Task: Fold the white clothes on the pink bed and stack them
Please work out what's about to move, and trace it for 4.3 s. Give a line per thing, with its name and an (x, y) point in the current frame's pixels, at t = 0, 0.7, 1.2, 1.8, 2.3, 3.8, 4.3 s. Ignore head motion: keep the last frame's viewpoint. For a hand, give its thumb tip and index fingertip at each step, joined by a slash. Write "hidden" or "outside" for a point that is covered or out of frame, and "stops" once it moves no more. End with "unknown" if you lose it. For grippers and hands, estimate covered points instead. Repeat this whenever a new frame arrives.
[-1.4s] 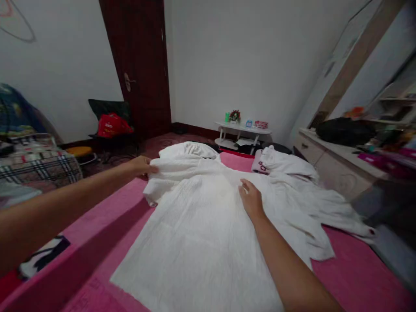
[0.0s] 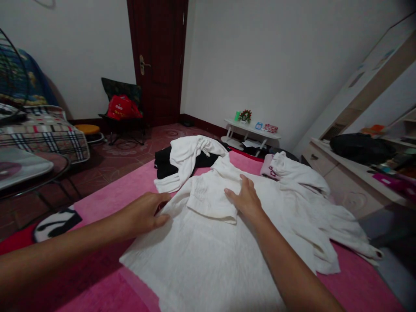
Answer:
white buttoned short-sleeve top: (221, 236) (232, 240) (251, 233) (255, 226) (247, 228) (248, 225) (251, 223)
left hand: (167, 216)/(172, 212) (184, 223)/(188, 221) (240, 278)/(254, 269) (260, 255)/(269, 262) (241, 226)/(238, 203) (219, 268)/(233, 243) (220, 271)/(227, 244)
right hand: (226, 189)/(239, 175) (250, 171)/(251, 176) (277, 178)/(278, 182) (265, 175)/(266, 166) (240, 177)/(242, 177) (264, 272)/(238, 244) (248, 249)/(237, 245)

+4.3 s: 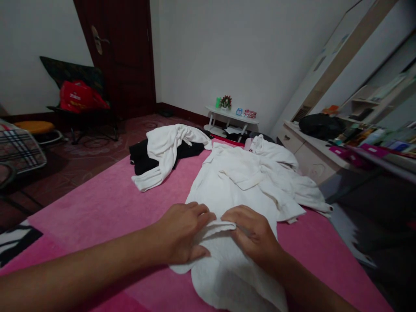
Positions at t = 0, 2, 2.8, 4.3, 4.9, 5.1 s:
white buttoned short-sleeve top: (234, 204) (232, 205) (229, 207) (217, 198) stops
left hand: (208, 251)/(213, 226) (235, 186)/(235, 177) (228, 177)/(229, 167) (206, 171)/(211, 170) (208, 156)/(202, 149) (206, 155)/(205, 156)
right hand: (232, 227)/(222, 226) (302, 145)/(307, 147) (267, 235)/(264, 217) (224, 160)/(229, 155) (228, 165)/(227, 161) (233, 161)/(235, 157)

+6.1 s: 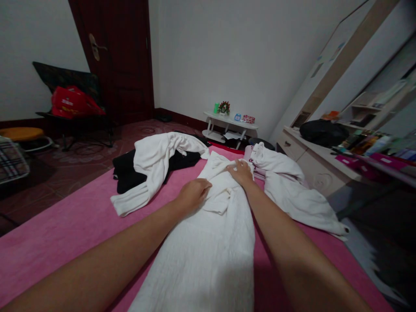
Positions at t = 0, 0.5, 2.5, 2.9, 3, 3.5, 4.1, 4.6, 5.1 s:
white buttoned short-sleeve top: (213, 224) (212, 232) (223, 214) (223, 213) (222, 217) (231, 197) (229, 188) (230, 200) (231, 201)
left hand: (209, 190)/(214, 189) (203, 189)/(207, 188) (196, 201)/(191, 201) (212, 187)/(207, 174) (217, 181)/(212, 170) (201, 196)/(213, 195) (236, 223)/(234, 196) (218, 199)/(217, 197) (215, 210)/(211, 194)
right hand: (229, 168)/(236, 161) (237, 196)/(231, 187) (250, 200)/(250, 200) (242, 189)/(245, 190) (242, 185)/(243, 185) (264, 210)/(261, 207) (233, 203)/(233, 188) (247, 197)/(251, 184) (244, 202)/(253, 186)

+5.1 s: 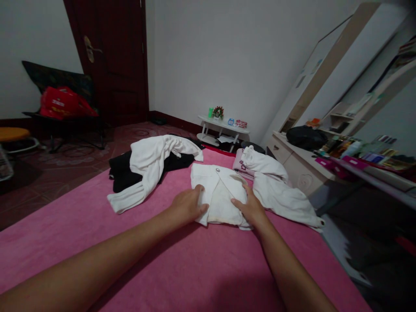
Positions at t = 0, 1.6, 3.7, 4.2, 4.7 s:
white buttoned short-sleeve top: (221, 197) (281, 189) (285, 185) stops
left hand: (207, 206)/(204, 192) (225, 230)/(232, 235) (239, 214)/(237, 205) (244, 216)/(232, 208) (232, 194)/(230, 189)
right hand: (233, 199)/(242, 184) (293, 205)/(284, 179) (191, 204)/(188, 190) (190, 207)/(189, 189) (193, 202)/(188, 189)

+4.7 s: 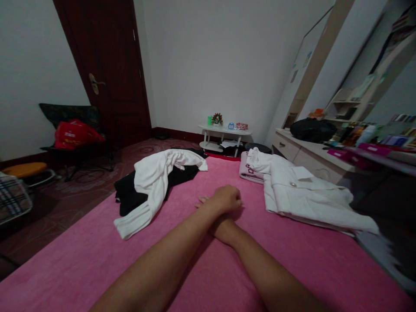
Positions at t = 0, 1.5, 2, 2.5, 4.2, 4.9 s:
white long-sleeve top: (154, 176) (235, 209) (229, 212) (242, 205) (238, 185) (247, 186)
left hand: (241, 203)/(238, 197) (246, 185)/(251, 182) (220, 214)/(218, 197) (221, 213)/(221, 194) (205, 156)/(201, 151) (221, 206)/(225, 198)
right hand: (200, 217)/(194, 202) (255, 182)/(256, 177) (234, 197)/(234, 193) (267, 172)/(266, 175) (326, 156)/(322, 152) (334, 162)/(333, 162)

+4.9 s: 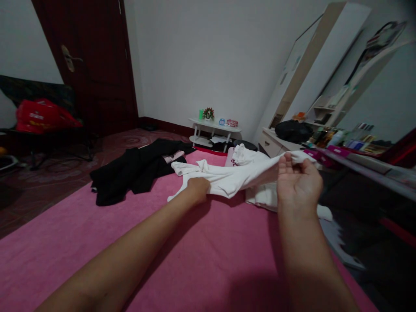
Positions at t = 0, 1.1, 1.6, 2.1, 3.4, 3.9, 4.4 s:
white long-sleeve top: (228, 178) (251, 171) (226, 172) (204, 173) (201, 178) stops
left hand: (204, 197)/(208, 189) (218, 201)/(223, 168) unknown

